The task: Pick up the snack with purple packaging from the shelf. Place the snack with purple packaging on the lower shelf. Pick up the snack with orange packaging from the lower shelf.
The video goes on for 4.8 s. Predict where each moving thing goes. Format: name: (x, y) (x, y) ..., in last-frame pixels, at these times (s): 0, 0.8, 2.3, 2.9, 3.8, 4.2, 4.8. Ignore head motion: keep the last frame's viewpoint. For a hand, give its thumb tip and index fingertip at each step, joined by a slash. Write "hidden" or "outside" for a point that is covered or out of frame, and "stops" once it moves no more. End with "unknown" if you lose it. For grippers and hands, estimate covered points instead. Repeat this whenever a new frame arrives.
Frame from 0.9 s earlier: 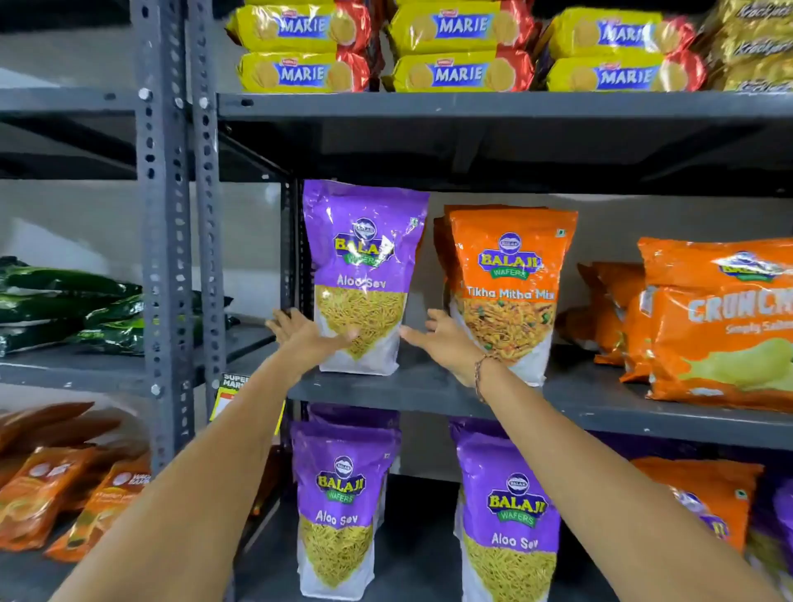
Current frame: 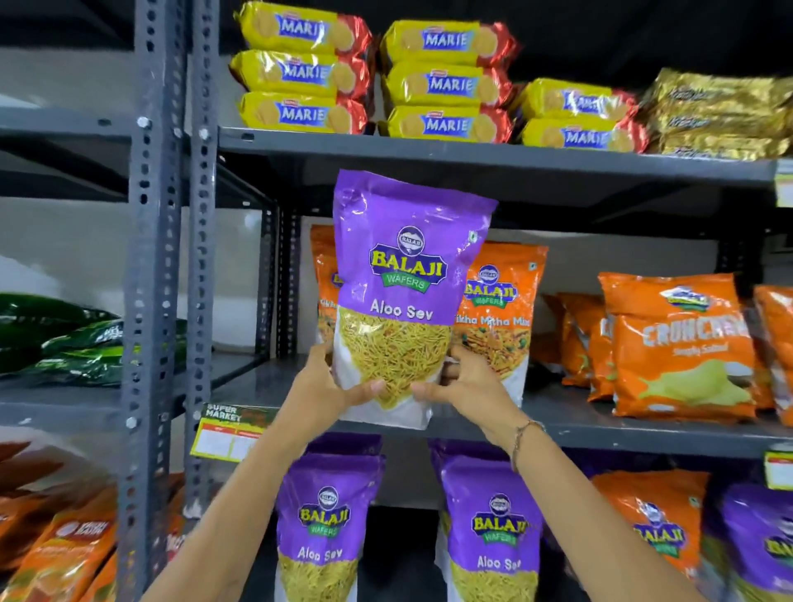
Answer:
purple Balaji Aloo Sev pouch: (401, 298) (613, 548) (594, 552) (590, 557) (583, 545) stops
orange Balaji Tikha Mitha Mix pouch: (654, 526) (654, 526) (654, 526) (702, 550) outside outside (535, 351)
left hand: (386, 385)/(347, 345) outside/(575, 597) outside outside outside outside (510, 473)/(492, 444)
right hand: (408, 390)/(417, 354) outside outside outside outside outside (562, 483)/(555, 422)

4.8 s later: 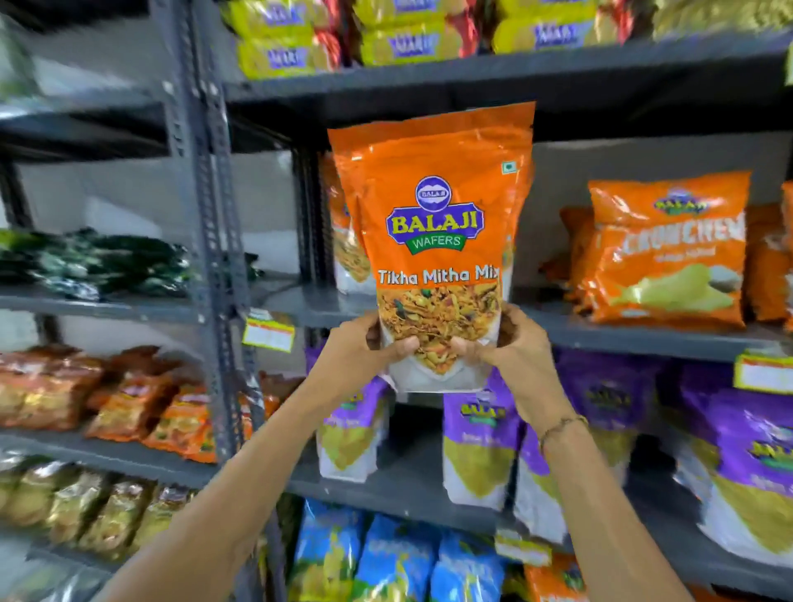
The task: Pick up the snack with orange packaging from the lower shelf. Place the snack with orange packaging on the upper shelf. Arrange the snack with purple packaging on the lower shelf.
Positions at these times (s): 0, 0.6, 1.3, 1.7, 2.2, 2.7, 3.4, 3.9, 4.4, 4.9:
purple Balaji Aloo Sev pouch: (540, 478) (540, 478) (540, 478) (540, 478) (540, 478) (540, 478) (540, 478) (540, 478) (583, 442) (626, 435)
orange Balaji Tikha Mitha Mix pouch: (436, 251) (351, 224) (368, 232) (368, 235) (368, 234) (366, 233) (462, 294) stops
left hand: (417, 341)/(414, 324) (337, 275)/(337, 265) (339, 272)/(336, 264) (337, 273)/(334, 265) (336, 273)/(332, 263) (331, 269)/(320, 257) (517, 404)/(510, 380) (565, 521)/(508, 509) (588, 512)/(557, 494) (617, 495)/(587, 474)
right hand: (451, 348)/(469, 310) (356, 276)/(375, 262) (352, 274)/(372, 258) (350, 273)/(373, 264) (350, 274)/(374, 265) (351, 275)/(377, 267) (559, 412)/(554, 407) (598, 495)/(594, 477) (606, 509)/(591, 479) (632, 499)/(629, 476)

